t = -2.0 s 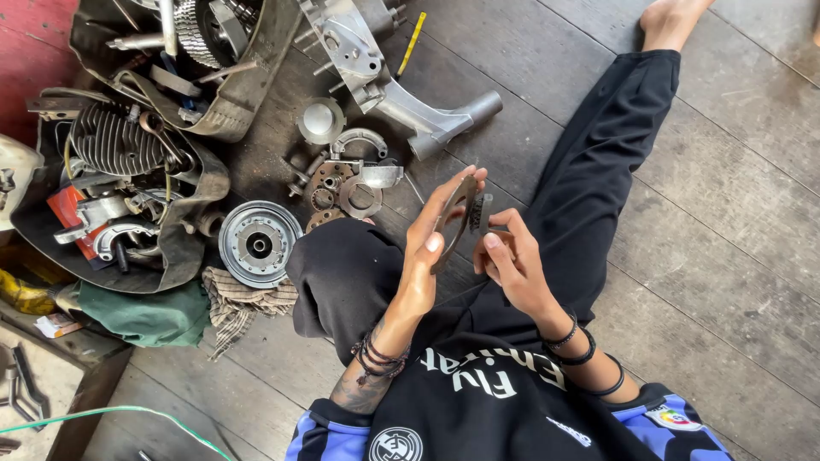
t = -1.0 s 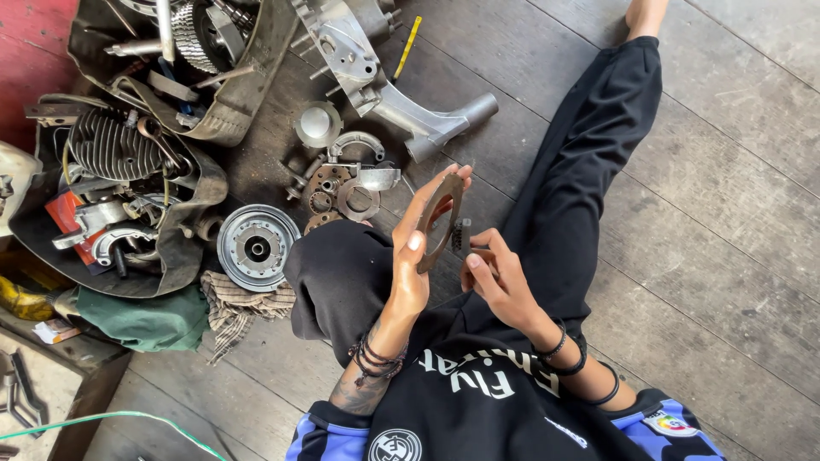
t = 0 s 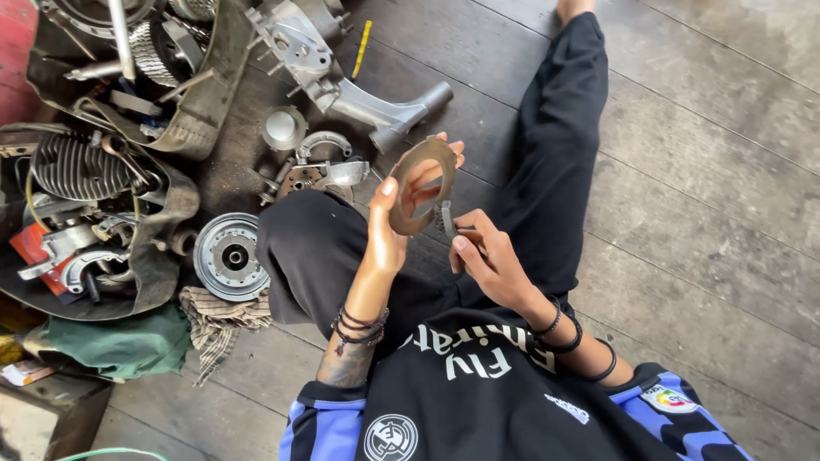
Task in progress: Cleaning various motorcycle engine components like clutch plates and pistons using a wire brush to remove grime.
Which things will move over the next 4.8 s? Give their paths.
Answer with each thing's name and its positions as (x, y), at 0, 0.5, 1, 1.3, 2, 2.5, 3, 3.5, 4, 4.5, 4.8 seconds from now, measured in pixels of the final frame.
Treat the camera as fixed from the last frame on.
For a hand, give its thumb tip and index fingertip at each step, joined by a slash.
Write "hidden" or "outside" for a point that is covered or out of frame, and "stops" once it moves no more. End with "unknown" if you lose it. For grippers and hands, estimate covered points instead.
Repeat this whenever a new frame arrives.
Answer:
rusty ring-shaped clutch plate: (422, 187) (393, 195) (380, 203) stops
black wire brush: (464, 232) (450, 253) (439, 228) (438, 214) (436, 210) (438, 212) (437, 211) (435, 219) stops
left hand: (394, 184)/(442, 136) (346, 189)/(408, 140) (343, 205)/(393, 153) (342, 209)/(385, 155) stops
right hand: (458, 235)/(448, 230) (445, 248)/(433, 242) (436, 222)/(422, 216) (434, 214)/(417, 206) (434, 208)/(416, 200) (435, 210)/(417, 203) (434, 209)/(418, 202) (424, 219)/(424, 219) stops

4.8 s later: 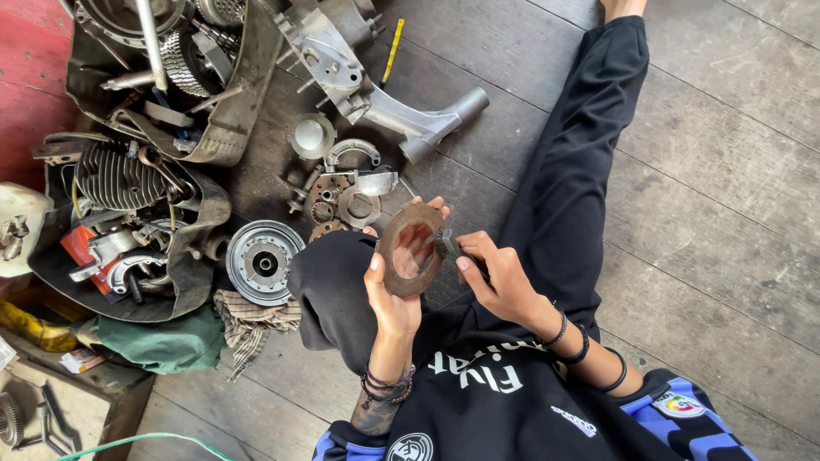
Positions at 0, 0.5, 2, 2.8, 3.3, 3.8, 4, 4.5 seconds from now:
rusty ring-shaped clutch plate: (413, 250) (413, 251) (418, 250) (431, 247) (537, 232) (470, 156) (477, 166) (491, 160)
black wire brush: (466, 257) (467, 258) (465, 248) (490, 242) (570, 227) (573, 91) (559, 107) (537, 148)
left hand: (375, 258)/(417, 198) (377, 259)/(418, 199) (388, 259)/(420, 198) (390, 264)/(440, 187) (533, 246)/(571, 159) (424, 133)/(483, 95) (467, 148)/(492, 115) (498, 160)/(495, 114)
right hand: (457, 255)/(456, 257) (458, 256)/(456, 258) (463, 249)/(456, 238) (487, 245)/(481, 230) (577, 231)/(569, 209) (541, 121)/(556, 89) (534, 136)/(547, 116) (522, 162)/(512, 150)

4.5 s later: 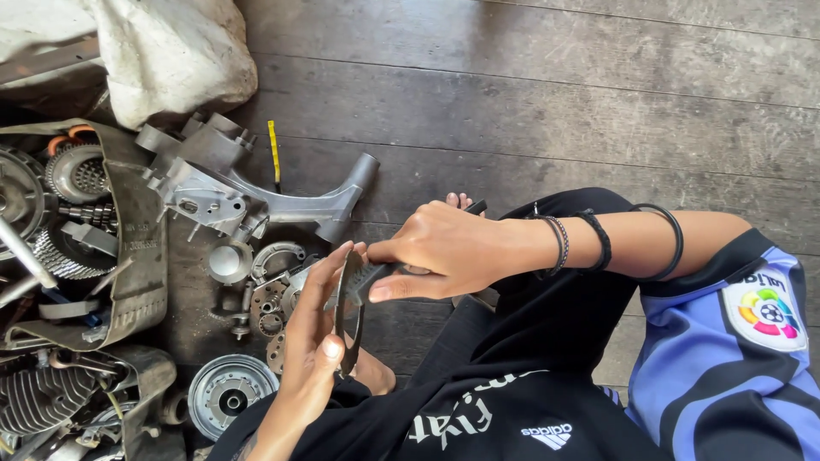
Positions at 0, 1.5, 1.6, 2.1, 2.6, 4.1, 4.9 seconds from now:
rusty ring-shaped clutch plate: (350, 311) (359, 300) (359, 301) (361, 303) (366, 305) (387, 304) (394, 302)
black wire brush: (400, 266) (406, 258) (406, 260) (409, 243) (411, 236) (427, 250) (432, 256)
left hand: (339, 334)/(351, 248) (379, 345)/(363, 246) (379, 346)/(362, 246) (377, 346)/(361, 246) (379, 354)/(367, 250) (405, 355)/(393, 254) (410, 349)/(396, 252)
right hand: (383, 295)/(384, 268) (388, 309)/(400, 272) (388, 314)/(400, 274) (387, 294)/(406, 256) (392, 290)/(413, 246) (414, 309)/(422, 255) (420, 319)/(425, 268)

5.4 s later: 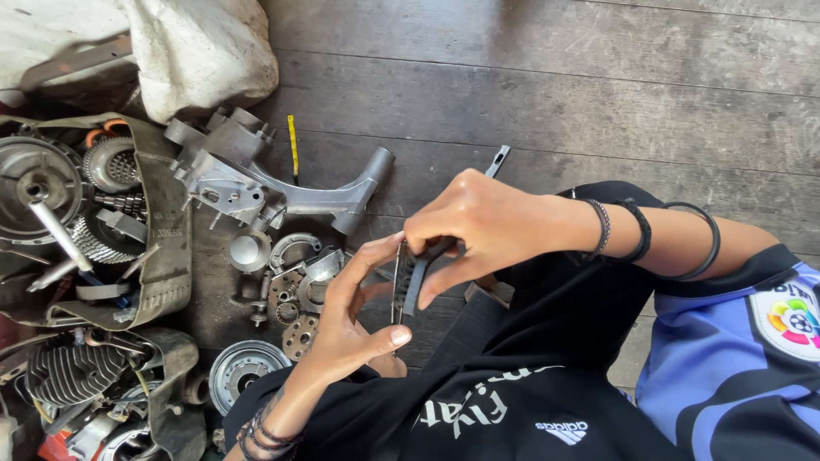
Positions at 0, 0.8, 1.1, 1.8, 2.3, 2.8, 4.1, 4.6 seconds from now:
rusty ring-shaped clutch plate: (398, 289) (393, 290) (392, 293) (367, 262) (378, 265) (383, 270) stops
black wire brush: (438, 245) (438, 238) (438, 223) (413, 202) (405, 228) (416, 223) (414, 249) (412, 246)
left hand: (412, 335)/(402, 240) (406, 333)/(401, 236) (399, 329)/(400, 239) (372, 292)/(364, 202) (390, 293)/(367, 206) (397, 309)/(378, 218) (391, 309)/(380, 224) (390, 309)/(378, 221)
right hand: (427, 306)/(438, 257) (425, 302)/(433, 257) (420, 282)/(433, 244) (401, 197)/(390, 208) (400, 229)/(374, 214) (402, 224)/(382, 221) (402, 253)/(397, 252) (401, 248)/(379, 238)

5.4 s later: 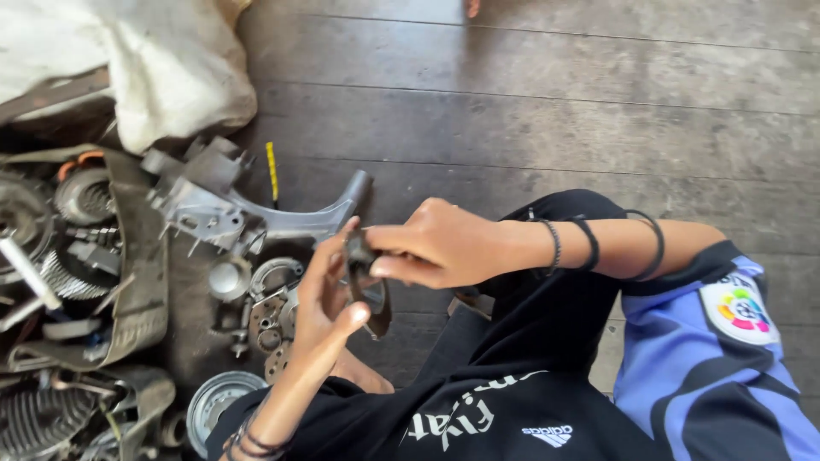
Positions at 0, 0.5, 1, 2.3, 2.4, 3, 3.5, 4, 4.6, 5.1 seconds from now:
rusty ring-shaped clutch plate: (368, 284) (362, 283) (358, 284) (342, 281) (339, 277) (331, 265) (351, 262) (294, 309) (292, 285) (294, 290)
black wire brush: (391, 255) (396, 260) (387, 267) (425, 163) (426, 141) (529, 32) (440, 74) (453, 197) (386, 237) (377, 280)
left hand: (366, 309)/(363, 228) (343, 305)/(366, 236) (348, 303)/(362, 231) (334, 288)/(339, 220) (327, 285)/(336, 219) (311, 260)/(328, 216) (339, 266)/(342, 208) (253, 392)/(256, 229) (234, 330)/(261, 213) (229, 322)/(283, 216)
right hand: (384, 258)/(347, 242) (383, 279)/(389, 266) (386, 284)/(397, 268) (423, 180)/(421, 173) (430, 132)/(430, 152) (521, 50)/(522, 64) (447, 125)/(447, 95) (435, 221)/(433, 195) (374, 250)/(371, 238) (374, 289)/(336, 279)

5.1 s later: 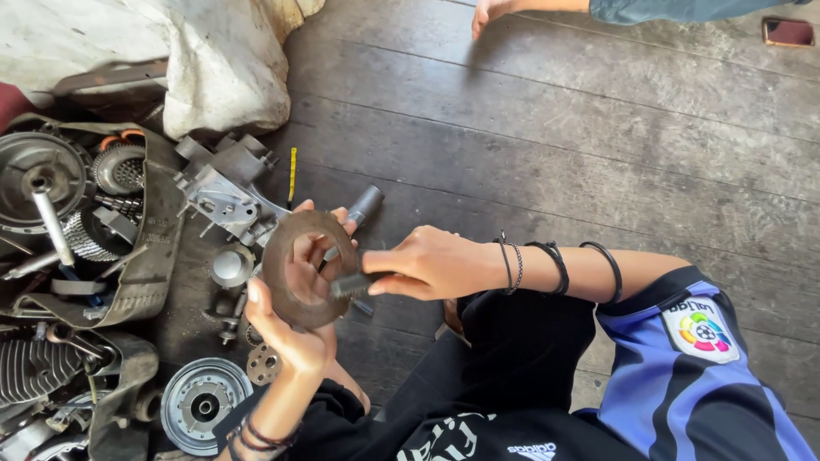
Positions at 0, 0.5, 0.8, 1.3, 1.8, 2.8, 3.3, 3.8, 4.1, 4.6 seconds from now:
rusty ring-shaped clutch plate: (309, 269) (314, 265) (332, 272) (337, 280) (358, 300) (360, 303) (366, 326) (356, 314) (351, 311) (351, 308)
black wire brush: (382, 275) (384, 233) (385, 214) (393, 228) (415, 220) (397, 247) (411, 244) (401, 249) (400, 252) (374, 281)
left hand: (250, 286)/(307, 202) (225, 274)/(324, 202) (268, 275)/(343, 208) (290, 299)/(340, 221) (316, 296)/(373, 263) (348, 327)/(364, 248) (363, 358)/(379, 263) (338, 351)/(361, 250) (343, 349)/(348, 247) (350, 337)/(341, 246)
right hand: (378, 283)/(345, 269) (381, 241)/(380, 235) (377, 225)/(391, 231) (377, 244)/(380, 237) (394, 277)/(425, 233) (369, 312)/(399, 258) (394, 312)/(423, 258) (378, 306)/(401, 265) (375, 289)/(413, 267) (374, 301)/(373, 291)

